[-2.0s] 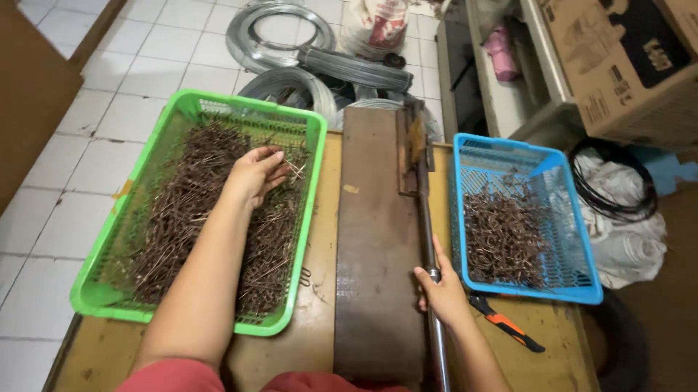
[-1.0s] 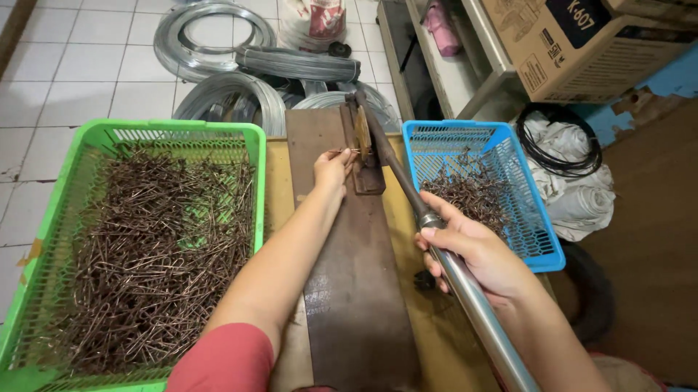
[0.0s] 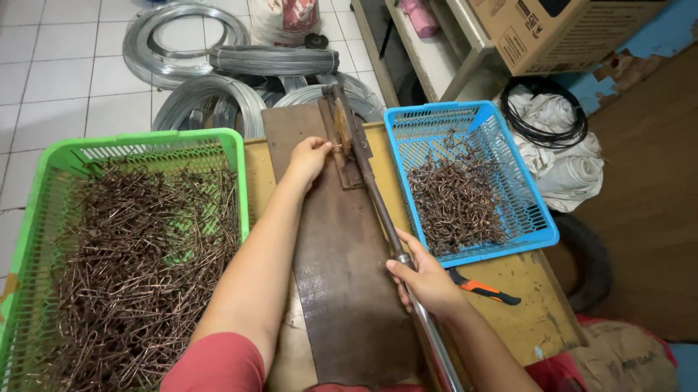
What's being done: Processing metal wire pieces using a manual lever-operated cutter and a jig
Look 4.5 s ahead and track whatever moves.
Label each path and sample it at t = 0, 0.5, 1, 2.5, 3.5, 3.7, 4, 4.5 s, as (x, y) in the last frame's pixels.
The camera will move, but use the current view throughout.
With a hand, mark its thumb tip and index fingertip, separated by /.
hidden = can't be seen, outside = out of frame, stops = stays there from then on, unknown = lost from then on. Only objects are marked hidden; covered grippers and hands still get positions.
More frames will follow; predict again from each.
bent copper-coloured wire piece: (342, 146) (347, 146) (354, 144) (361, 148) stops
left hand: (336, 144)/(332, 143) (337, 148)/(336, 148) (339, 148)/(338, 146) (435, 214)/(439, 180) (432, 212)/(439, 174) (433, 213)/(439, 174) (431, 210)/(434, 176) (329, 160)/(317, 138)
right hand: (390, 264)/(393, 231) (392, 262)/(395, 228) (386, 262)/(390, 231) (386, 272)/(387, 257) stops

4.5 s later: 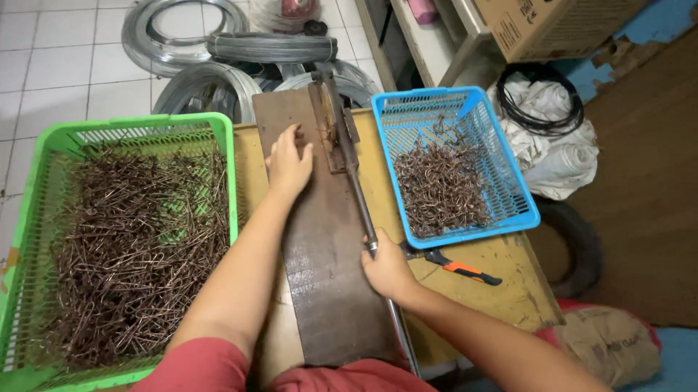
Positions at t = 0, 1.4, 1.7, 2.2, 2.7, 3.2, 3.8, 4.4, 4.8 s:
long steel press lever: (373, 245) (375, 249) (374, 249) (388, 190) (385, 246) (380, 249) (378, 248) (382, 243) (385, 242)
bent copper-coloured wire piece: (330, 134) (323, 133) (322, 132) (335, 169) (335, 141) (337, 137) hidden hidden hidden
left hand: (309, 147)/(298, 126) (320, 135)/(325, 131) (318, 132)/(322, 132) (332, 163)/(335, 164) (333, 137)/(334, 138) (332, 133)/(334, 135) (415, 209)/(428, 180) (287, 186)/(288, 171) (186, 197)/(178, 195)
right hand: (364, 252)/(365, 242) (360, 257)/(364, 234) (357, 256)/(366, 229) (376, 204)/(387, 162) (368, 253)/(382, 222) (363, 250)/(377, 232) (360, 247)/(374, 234) (363, 246)/(375, 222) (367, 245)/(378, 223)

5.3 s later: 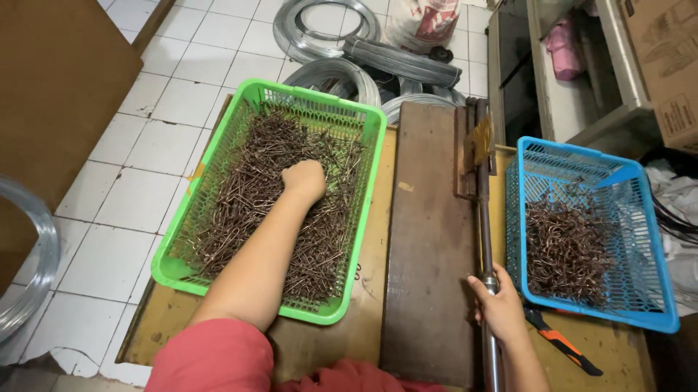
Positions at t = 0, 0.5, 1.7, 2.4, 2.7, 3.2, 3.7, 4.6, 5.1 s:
long steel press lever: (490, 282) (488, 284) (553, 233) (520, 265) (504, 278) (505, 277) (497, 277) stops
bent copper-coloured wire piece: hidden (343, 167) (451, 156) (468, 162) (477, 160) (480, 160) (482, 161) (479, 161) (499, 160)
left hand: (315, 184)/(316, 185) (341, 178)/(339, 146) (431, 148)/(424, 150) (460, 154)/(449, 158) (463, 154)/(452, 158) (461, 157)/(454, 159) (464, 158)/(458, 160) (462, 158)/(457, 160) (480, 142)/(461, 125)
right hand: (470, 278)/(482, 264) (469, 279)/(479, 267) (552, 242)/(548, 210) (507, 270)/(512, 242) (492, 278)/(502, 253) (493, 278)/(501, 255) (485, 277)/(494, 254) stops

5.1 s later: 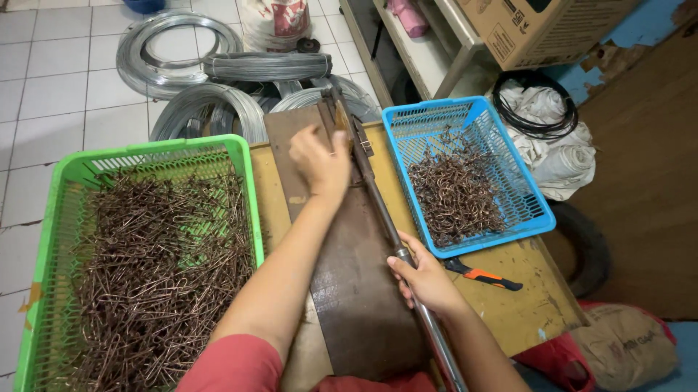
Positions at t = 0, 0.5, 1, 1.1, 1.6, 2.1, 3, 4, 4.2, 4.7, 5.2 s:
left hand: (339, 134)/(314, 125) (443, 209)/(434, 170) (440, 210)/(433, 176) (440, 211)/(433, 177) (439, 211)/(434, 176) (439, 218)/(438, 178) (434, 219)/(433, 179) (341, 152)/(338, 147) stops
right hand: (391, 260)/(393, 233) (387, 256)/(387, 236) (378, 263)/(385, 271) (380, 263)/(387, 270) (384, 255)/(395, 256) (383, 263)/(392, 265) (384, 260)/(391, 260) (381, 271)/(388, 270) (381, 270)/(388, 268) (384, 264)/(391, 267) (383, 263)/(391, 265)

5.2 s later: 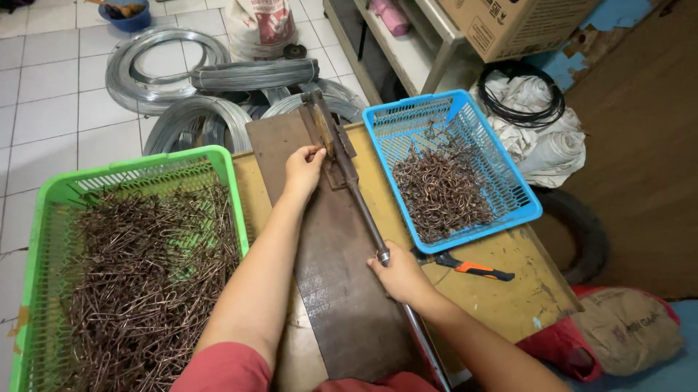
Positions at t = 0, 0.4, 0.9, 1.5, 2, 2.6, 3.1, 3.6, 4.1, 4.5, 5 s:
long steel press lever: (384, 256) (386, 258) (398, 229) (399, 241) (394, 257) (389, 255) (386, 254) (379, 251) (392, 242) stops
bent copper-coloured wire piece: (328, 151) (328, 152) (330, 160) (322, 164) (325, 163) (370, 204) hidden hidden hidden hidden hidden
left hand: (326, 149)/(322, 147) (324, 151)/(321, 149) (328, 158)/(326, 155) (321, 150)/(319, 154) (325, 153)/(321, 160) (377, 166)/(403, 170) (459, 180)/(444, 162) (346, 232)/(344, 218) (160, 231)/(151, 218) (219, 243)/(226, 241) (187, 214)/(210, 213)
right hand: (371, 260)/(379, 262) (370, 266)/(377, 266) (379, 236)/(388, 215) (380, 251)/(390, 224) (377, 262)/(386, 242) (372, 261)/(379, 242) (367, 261)/(379, 237) (360, 256)/(369, 243) (374, 248)/(375, 238) stops

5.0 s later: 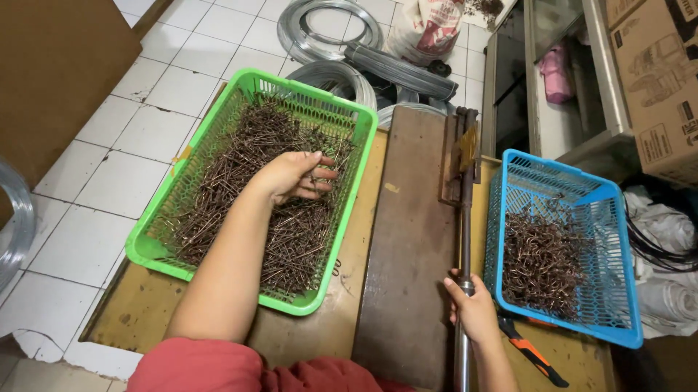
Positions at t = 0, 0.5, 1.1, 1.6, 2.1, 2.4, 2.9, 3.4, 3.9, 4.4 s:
long steel press lever: (466, 286) (467, 287) (481, 281) (495, 269) (487, 274) (481, 284) (480, 283) (473, 285) stops
bent copper-coloured wire piece: (324, 167) (335, 176) (407, 176) (438, 163) (447, 168) (450, 169) (450, 169) (459, 171) (465, 169) (474, 167)
left hand: (322, 153)/(333, 163) (339, 186)/(345, 170) (414, 183)/(417, 176) (431, 164)/(434, 159) (446, 170)/(447, 162) (436, 165)/(447, 154) (440, 165)/(438, 166) (445, 166)/(447, 166) (518, 180)/(518, 166) (526, 265)/(544, 233)
right hand: (446, 280)/(450, 273) (447, 281)/(450, 275) (468, 282)/(484, 254) (480, 277)/(494, 243) (472, 281)/(486, 246) (466, 288)/(481, 254) (466, 284)/(480, 255) (459, 285)/(476, 258) (458, 282)/(475, 256) (449, 275)/(447, 285)

